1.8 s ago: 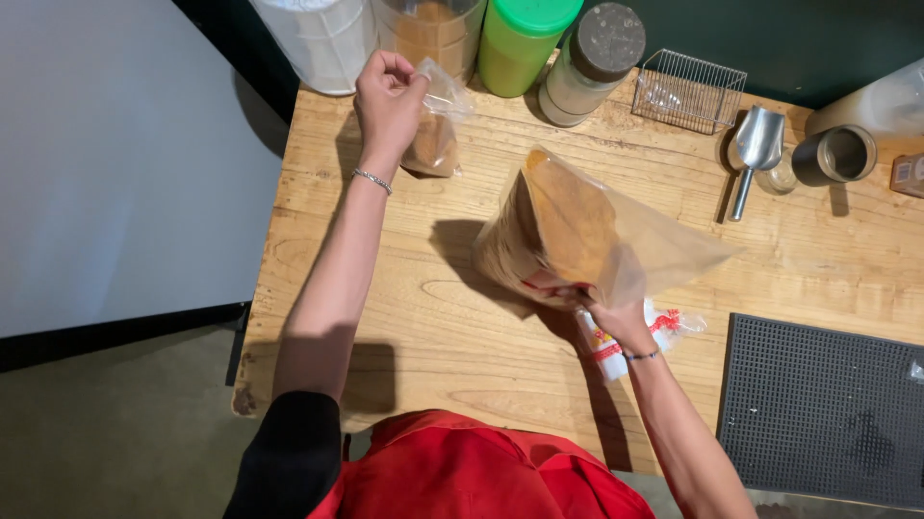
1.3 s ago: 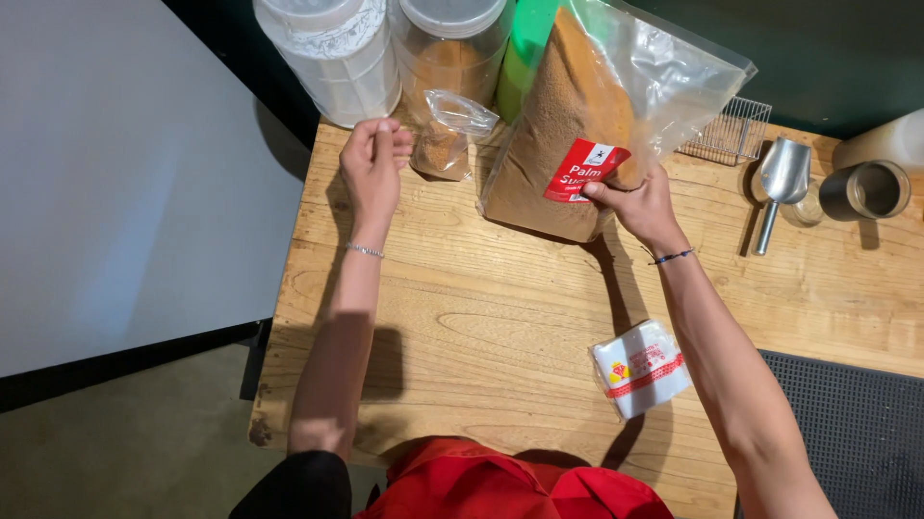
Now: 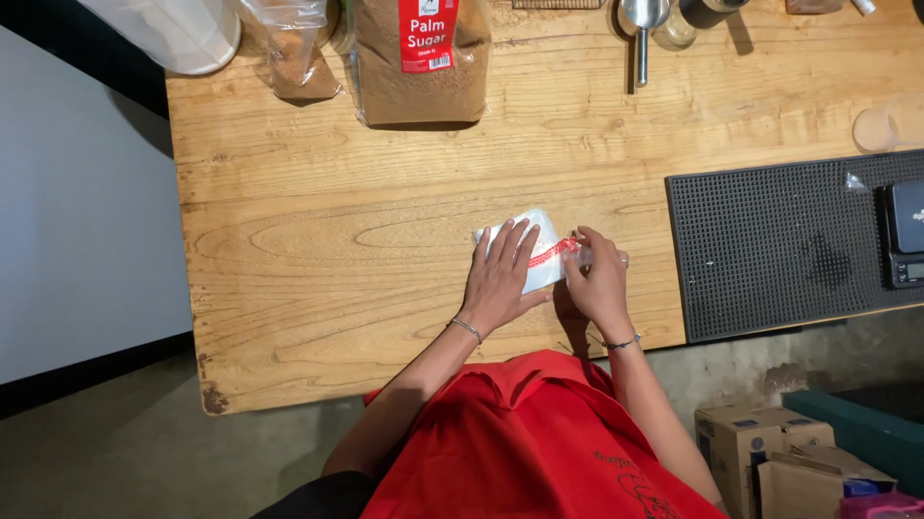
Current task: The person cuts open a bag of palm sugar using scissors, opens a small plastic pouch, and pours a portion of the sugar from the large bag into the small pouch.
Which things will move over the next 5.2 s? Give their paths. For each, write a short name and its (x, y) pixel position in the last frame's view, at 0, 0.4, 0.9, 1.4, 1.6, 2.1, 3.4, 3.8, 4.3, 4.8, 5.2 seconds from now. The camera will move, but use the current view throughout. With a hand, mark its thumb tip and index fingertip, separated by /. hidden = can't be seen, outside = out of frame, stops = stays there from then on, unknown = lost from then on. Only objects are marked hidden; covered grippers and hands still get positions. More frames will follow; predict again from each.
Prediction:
red-and-white pack of plastic pouches: (525, 252) (518, 267) (515, 268) (512, 270) (497, 277) (490, 279) (490, 279) (486, 275) (488, 275) (491, 275) (496, 277)
left hand: (549, 298)/(538, 228) (530, 298)/(528, 239) (526, 302)/(529, 242) (529, 302)/(526, 242) (539, 305)/(533, 236) (538, 300)/(547, 248) (513, 323)/(533, 247) (519, 329)/(528, 246) (524, 342)/(528, 247) (502, 287)/(492, 281) (516, 346)/(524, 267)
right hand: (567, 259)/(575, 235) (556, 279)/(554, 272) (560, 286)/(553, 277) (532, 289)/(539, 287) (520, 296)/(527, 299) (521, 309)/(522, 309) (525, 322)/(539, 319) (514, 323)/(529, 324) (521, 321)/(533, 322) (517, 327)/(530, 324) (515, 319)/(537, 325)

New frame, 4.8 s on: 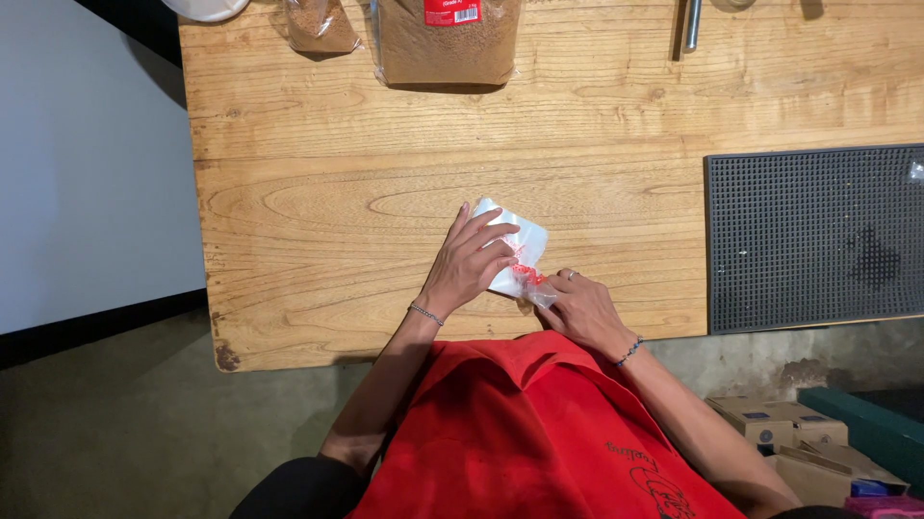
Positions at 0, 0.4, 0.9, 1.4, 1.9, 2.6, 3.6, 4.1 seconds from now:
red-and-white pack of plastic pouches: (508, 249) (514, 251) (533, 248) (551, 234) (598, 235) (610, 193) stops
small clear plastic pouch: hidden hidden (576, 290) (628, 269) (650, 267) (725, 248) (495, 256) (484, 263)
left hand: (519, 263)/(509, 256) (529, 325)/(544, 243) (512, 276)/(554, 232) (522, 251)/(564, 218) (626, 266)/(637, 237) (626, 200)/(640, 177) (484, 277)/(462, 290) (432, 260)/(454, 255)
right hand: (532, 305)/(546, 302) (530, 296)/(552, 305) (566, 308)/(591, 312) (659, 297)/(673, 305) (658, 284)/(659, 287) (804, 312)/(814, 318) (508, 293)/(540, 274) (531, 274)/(521, 267)

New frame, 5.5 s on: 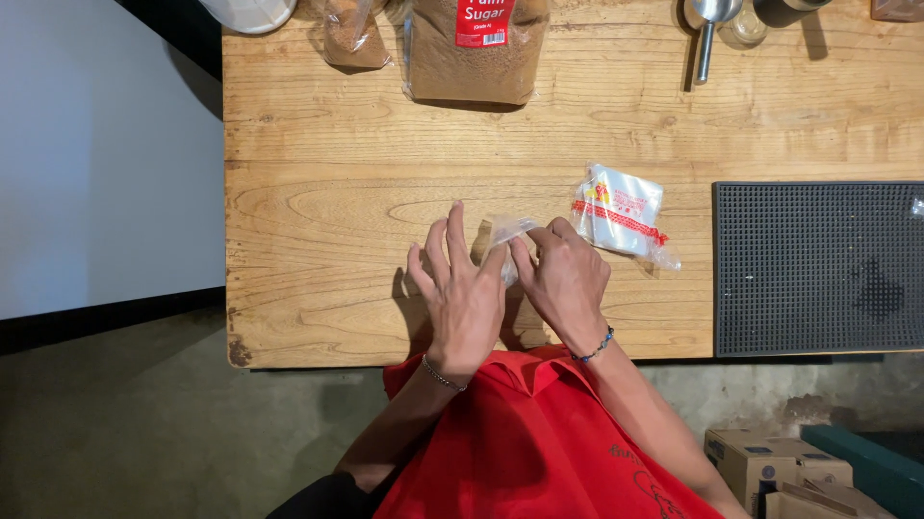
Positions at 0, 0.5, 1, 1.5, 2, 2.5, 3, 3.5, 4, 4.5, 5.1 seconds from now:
large bag of palm sugar: (476, 37) (476, 37) (476, 37) outside outside (607, 199) (609, 275) (597, 281) (585, 274) (589, 271) (593, 267)
small clear plastic pouch: (507, 245) (496, 239) (431, 223) (384, 202) (374, 208) (398, 181) (443, 235) (462, 255) (469, 254) (462, 250) (459, 250)
left hand: (496, 275)/(501, 249) (525, 305)/(487, 212) (477, 236)/(409, 169) (411, 212)/(356, 164) (405, 219)/(345, 170) (438, 193)/(366, 137) (479, 247)/(424, 192) (488, 268)/(454, 213) (485, 274)/(464, 215) (464, 270)/(454, 207) (487, 260)/(450, 207)
right hand: (519, 245)/(528, 256) (526, 256)/(513, 232) (529, 206)/(532, 129) (488, 71)/(489, 29) (490, 102)/(502, 80) (611, 287)/(614, 274) (651, 359)/(657, 317) (652, 368)/(649, 318) (650, 363)/(652, 307) (663, 366)/(676, 317) (676, 355)/(687, 299)

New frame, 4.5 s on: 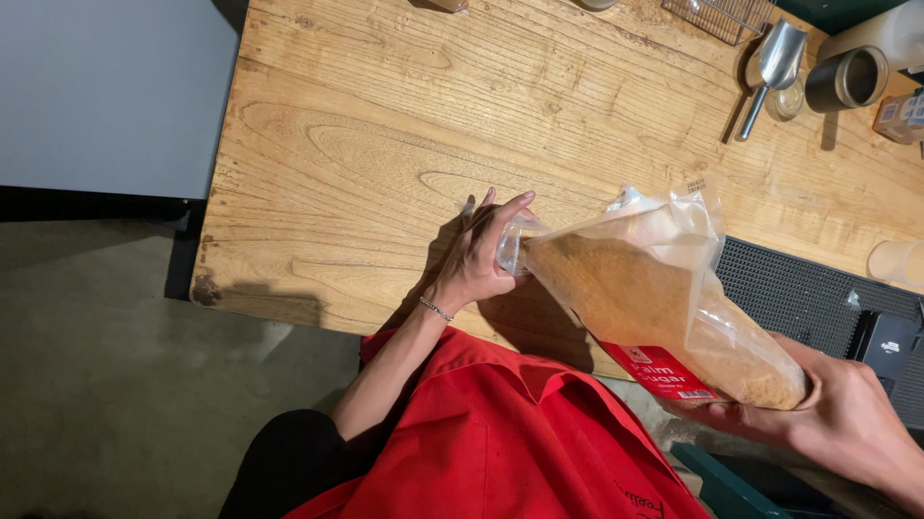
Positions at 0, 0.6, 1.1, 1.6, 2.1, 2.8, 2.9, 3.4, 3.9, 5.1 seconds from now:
large bag of palm sugar: (653, 303) (655, 299) (656, 300) (656, 302) (654, 302) (648, 304) (646, 303) (641, 303) (642, 305) (626, 307)
small clear plastic pouch: (515, 244) (510, 242) (508, 243) (508, 245) (505, 244) (502, 245) (501, 246) (488, 246) (488, 245) (496, 241)
left hand: (504, 262)/(528, 198) (531, 259)/(520, 196) (539, 268)/(521, 196) (538, 268)/(519, 198) (533, 275)/(511, 198) (530, 277)/(500, 206) (527, 276)/(499, 210) (515, 276)/(490, 198) (515, 274)/(490, 197) (528, 262)/(496, 188)
right hand: (709, 411)/(721, 365) (722, 404)/(734, 351) (730, 406)/(740, 356) (755, 412)/(743, 352) (760, 411)/(746, 351) (732, 411)/(736, 346) (733, 410)/(737, 343) (729, 411)/(735, 345) (732, 412)/(738, 340) (647, 385)/(660, 355)

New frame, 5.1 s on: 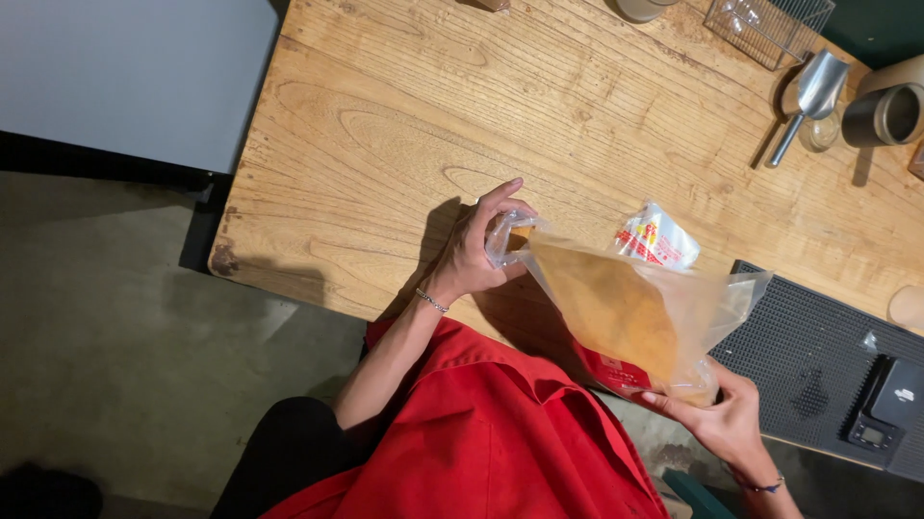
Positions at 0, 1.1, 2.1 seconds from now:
large bag of palm sugar: (635, 317) outside outside
left hand: (541, 263)/(517, 185) (551, 252)/(517, 173) (527, 245)/(511, 202)
right hand: (649, 399)/(665, 370) (610, 81)/(637, 58) (543, 243)/(536, 234)

